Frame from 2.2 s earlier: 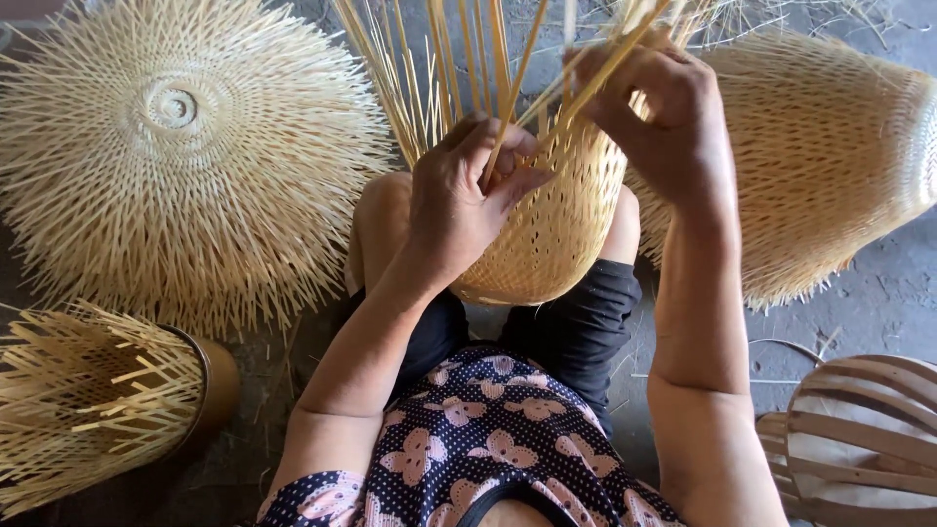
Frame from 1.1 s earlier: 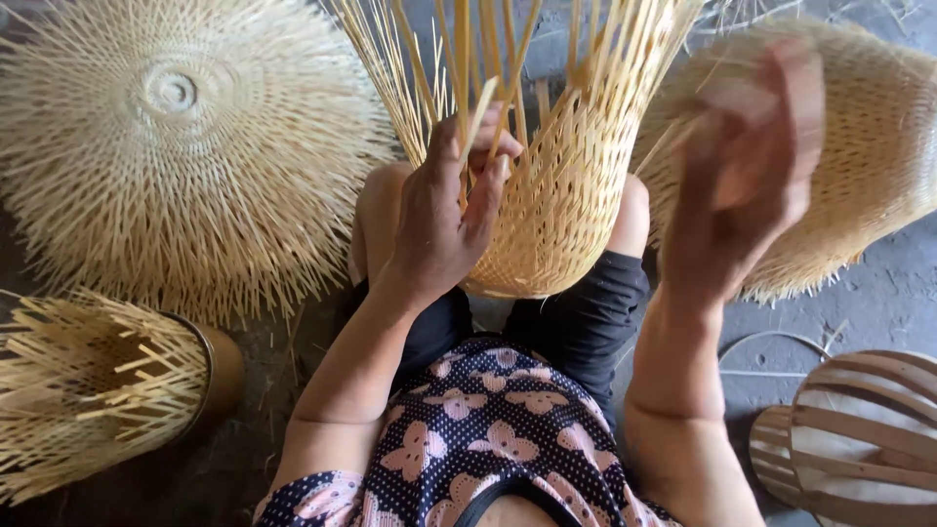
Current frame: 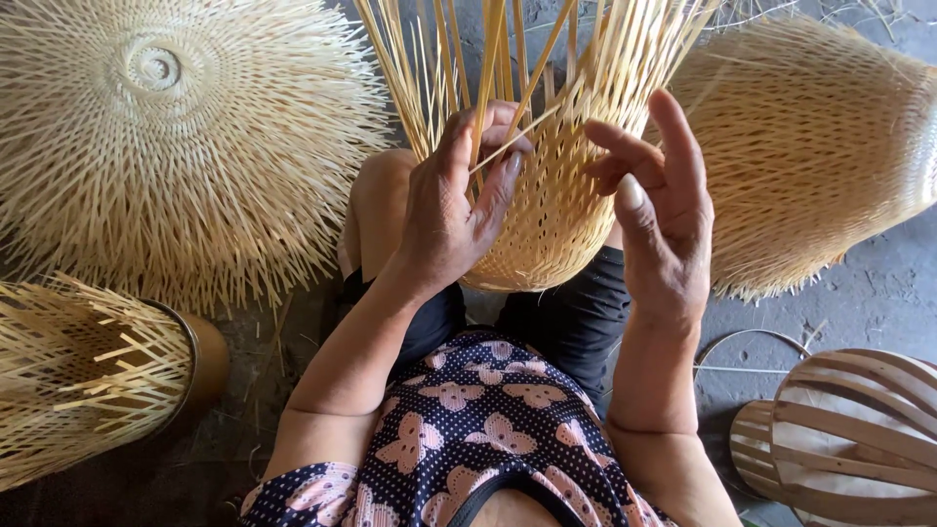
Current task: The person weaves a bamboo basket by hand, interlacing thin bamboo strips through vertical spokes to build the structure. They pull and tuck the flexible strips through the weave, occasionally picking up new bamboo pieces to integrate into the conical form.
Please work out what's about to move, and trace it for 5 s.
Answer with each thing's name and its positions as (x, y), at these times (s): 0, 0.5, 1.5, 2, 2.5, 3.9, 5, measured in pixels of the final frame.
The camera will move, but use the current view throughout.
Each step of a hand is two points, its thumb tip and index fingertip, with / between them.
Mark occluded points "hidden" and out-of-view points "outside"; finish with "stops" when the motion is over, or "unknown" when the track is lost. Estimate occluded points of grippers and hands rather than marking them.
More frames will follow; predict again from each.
partly woven bamboo basket with long spokes: (539, 190) (540, 190) (530, 196) (511, 176) (495, 175) (508, 175) (509, 184)
left hand: (517, 160)/(504, 108) (514, 160)/(498, 109) (507, 194)/(507, 192) (518, 192)/(520, 193) (513, 186)/(514, 189) (525, 198)/(531, 182) (478, 157)/(464, 125)
right hand: (614, 186)/(651, 109) (614, 188)/(649, 110) (511, 115)/(558, 82) (527, 114)/(560, 102) (511, 125)/(544, 106) (540, 115)/(583, 108) (558, 90)/(563, 93)

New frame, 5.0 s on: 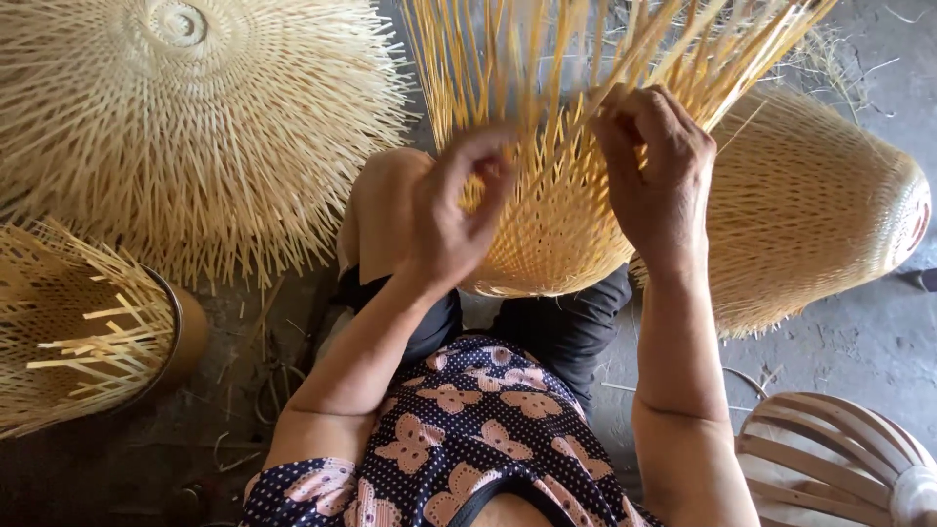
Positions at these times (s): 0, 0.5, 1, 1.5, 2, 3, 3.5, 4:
partly woven bamboo basket with long spokes: (545, 198) (549, 206) (563, 206) (567, 203) (565, 195) stops
left hand: (518, 168)/(513, 137) (525, 156)/(517, 127) (553, 181)/(532, 158) (566, 210)/(562, 173) (571, 203)/(572, 201) (556, 207)/(562, 189) (563, 217)/(575, 206) (559, 200)/(552, 182)
right hand: (602, 117)/(607, 120) (651, 115)/(644, 131) (631, 116)/(655, 108) (622, 115)/(642, 82) (589, 153)/(600, 137) (601, 131)/(631, 102) (559, 155)/(576, 128) (607, 131)/(645, 78)

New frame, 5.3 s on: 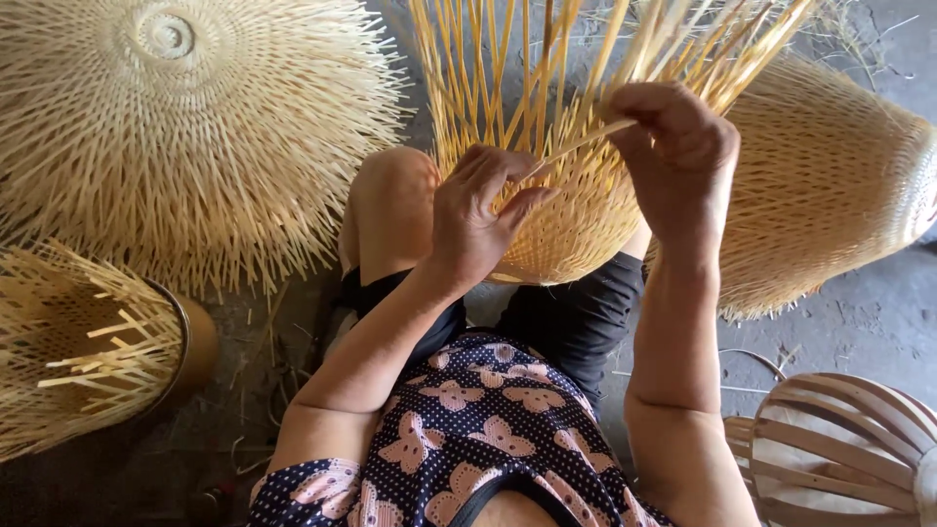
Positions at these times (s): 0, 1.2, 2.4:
partly woven bamboo basket with long spokes: (550, 190) (558, 189) (577, 186)
left hand: (550, 190)/(534, 167) (550, 166)/(555, 137) (579, 142)/(581, 92)
right hand: (603, 121)/(610, 106) (609, 129)/(620, 121) (571, 203)/(592, 193)

